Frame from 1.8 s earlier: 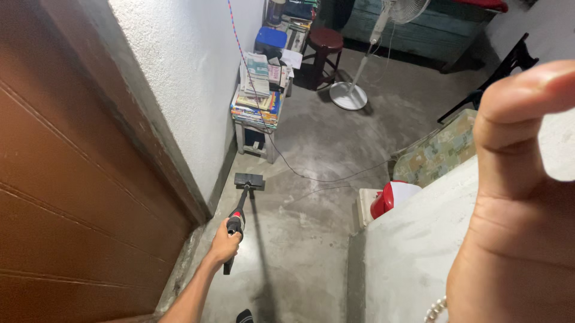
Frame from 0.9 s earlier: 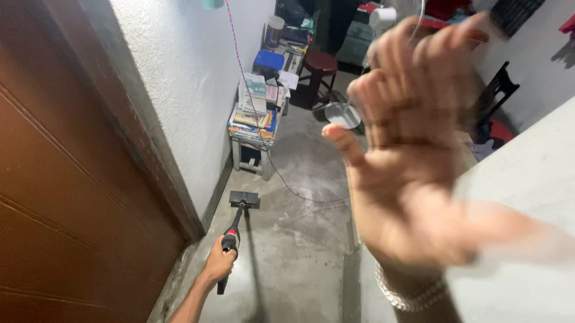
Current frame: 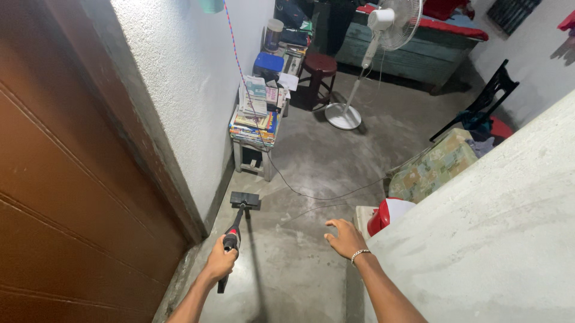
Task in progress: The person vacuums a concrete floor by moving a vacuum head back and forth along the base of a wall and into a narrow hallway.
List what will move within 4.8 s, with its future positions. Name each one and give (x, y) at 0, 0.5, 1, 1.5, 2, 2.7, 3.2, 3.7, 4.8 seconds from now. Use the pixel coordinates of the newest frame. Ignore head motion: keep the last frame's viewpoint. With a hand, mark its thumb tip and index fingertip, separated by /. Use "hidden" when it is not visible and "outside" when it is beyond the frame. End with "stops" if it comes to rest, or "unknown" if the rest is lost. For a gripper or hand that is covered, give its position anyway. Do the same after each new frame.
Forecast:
black and red stick vacuum cleaner: (234, 231) (234, 229) (246, 223) (248, 230) (254, 218) (268, 215) (266, 230) (261, 235) (311, 291)
left hand: (235, 252)/(225, 234) (235, 249)/(228, 232) (248, 241)/(245, 229) (248, 249)/(245, 235) (256, 236)/(253, 226) (270, 232)/(265, 219) (268, 250)/(263, 235) (266, 251)/(262, 237) (312, 316)/(309, 295)
right hand: (326, 236)/(328, 224) (322, 240)/(324, 229) (339, 261)/(341, 250) (344, 271)/(347, 261) (335, 263)/(337, 253) (331, 238)/(331, 230) (345, 265)/(346, 255) (319, 319)/(325, 308) outside

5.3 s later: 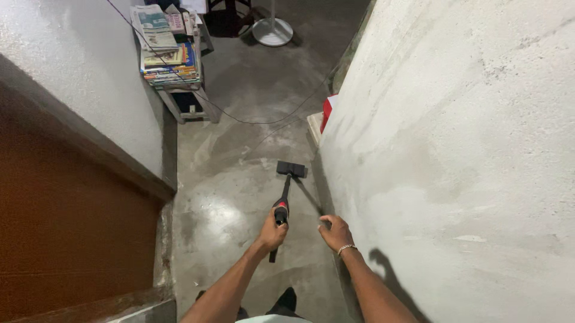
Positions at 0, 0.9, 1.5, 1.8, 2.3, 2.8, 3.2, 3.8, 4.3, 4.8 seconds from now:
black and red stick vacuum cleaner: (282, 205) (238, 175) (155, 143) (138, 153) (152, 146) (154, 151) (154, 133) (148, 152) (150, 131) (150, 163)
left hand: (284, 225)/(280, 207) (245, 192)/(240, 180) (163, 157)/(158, 147) (142, 169)/(136, 159) (158, 160)/(152, 151) (158, 167)/(152, 156) (160, 148)/(154, 138) (151, 171)/(145, 158) (156, 144)/(150, 137) (154, 181)/(146, 169)
right hand: (320, 227)/(322, 219) (251, 184)/(251, 186) (246, 151)/(253, 148) (248, 154)/(254, 149) (246, 138)/(250, 132) (256, 141)/(263, 136) (254, 144)/(261, 139) (245, 146)/(251, 140) (238, 136)/(239, 125) (237, 144)/(236, 133)

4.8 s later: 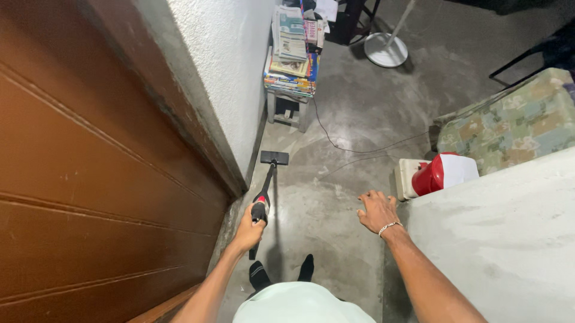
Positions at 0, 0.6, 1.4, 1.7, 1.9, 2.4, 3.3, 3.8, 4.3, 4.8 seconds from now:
black and red stick vacuum cleaner: (262, 199) (261, 180) (272, 222) (284, 222) (303, 242) (297, 215) (232, 261) (251, 216) (272, 188) (285, 147)
left hand: (263, 222)/(255, 203) (265, 197)/(261, 184) (274, 242)/(267, 224) (292, 240)/(280, 226) (315, 264)/(299, 244) (307, 228)/(299, 219) (227, 291)/(224, 264) (251, 234)/(249, 219) (273, 204)/(270, 191) (287, 162)/(283, 151)
right hand: (360, 213)/(360, 198) (376, 247)/(379, 228) (379, 247)/(376, 228) (394, 267)/(391, 249) (395, 267)/(391, 250) (383, 272)/(380, 255) (338, 269)/(341, 251) (362, 261)/(365, 244) (389, 226)/(390, 211) (381, 188)/(383, 175)

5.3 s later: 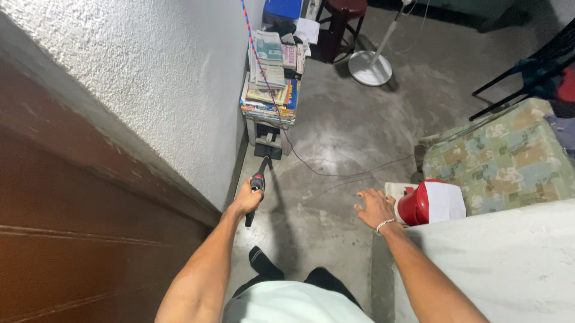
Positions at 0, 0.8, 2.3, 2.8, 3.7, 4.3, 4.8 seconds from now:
black and red stick vacuum cleaner: (259, 178) (238, 169) (239, 165) (257, 195) (259, 197) (265, 197) (271, 190)
left hand: (260, 194)/(259, 184) (235, 176)/(237, 167) (237, 174)/(240, 165) (263, 207)/(259, 199) (237, 200)/(238, 188) (202, 133)/(207, 131) (205, 122)/(195, 128)
right hand: (357, 209)/(359, 195) (370, 221)/(374, 208) (353, 215)/(356, 203) (332, 249)/(334, 234) (270, 211)/(278, 207) (267, 206)/(272, 209) (273, 202)/(275, 194)

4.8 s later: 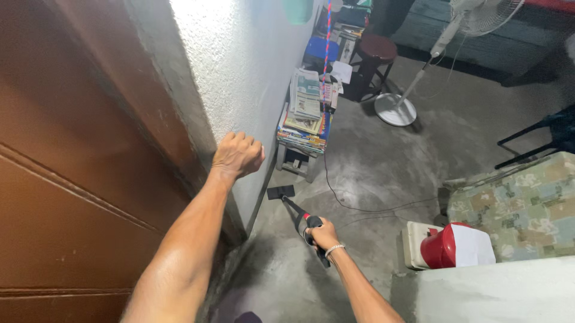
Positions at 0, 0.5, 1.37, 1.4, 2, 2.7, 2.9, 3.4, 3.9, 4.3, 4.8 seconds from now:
black and red stick vacuum cleaner: (306, 218) (313, 216) (330, 239) (333, 242) (339, 242) (336, 252) (331, 247) (339, 249) (363, 289) (362, 287) (356, 316)
left hand: (261, 149)/(251, 153) (259, 151)/(247, 158) (255, 156)/(245, 160) (254, 157)/(245, 160) (262, 171)/(249, 177) (248, 253)/(247, 243) (250, 247)/(249, 237) (264, 236)/(263, 224) (265, 280)/(262, 266) (273, 313)/(269, 298) (246, 311)/(244, 293)
right hand: (307, 231)/(309, 222) (318, 229)/(319, 220) (335, 257)/(339, 242) (337, 261)/(342, 245) (341, 261)/(350, 246) (341, 268)/(345, 250) (337, 266)/(344, 248) (345, 268)/(349, 252) (370, 313)/(373, 292) (366, 306)/(369, 288) outside/(367, 315)

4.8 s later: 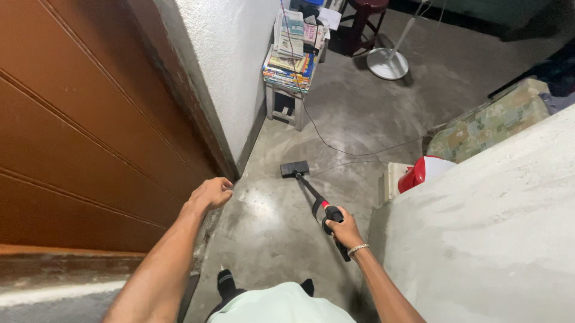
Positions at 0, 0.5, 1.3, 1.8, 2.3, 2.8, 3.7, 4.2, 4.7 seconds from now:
black and red stick vacuum cleaner: (323, 205) (280, 186) (267, 164) (289, 160) (290, 141) (288, 124) (299, 158) (290, 161) (283, 179)
left hand: (229, 194)/(229, 185) (206, 189)/(210, 180) (208, 161)/(208, 154) (234, 139)/(229, 135) (238, 128)/(237, 126) (245, 115)/(250, 111) (244, 148)/(243, 140) (224, 160)/(224, 152) (209, 206)/(209, 196)
right hand: (327, 221)/(333, 206) (279, 199)/(286, 189) (265, 179)/(274, 167) (291, 175)/(298, 164) (289, 154)/(300, 145) (287, 136)/(298, 129) (299, 173)/(307, 163) (292, 160)/(293, 167) (288, 187)/(291, 184)

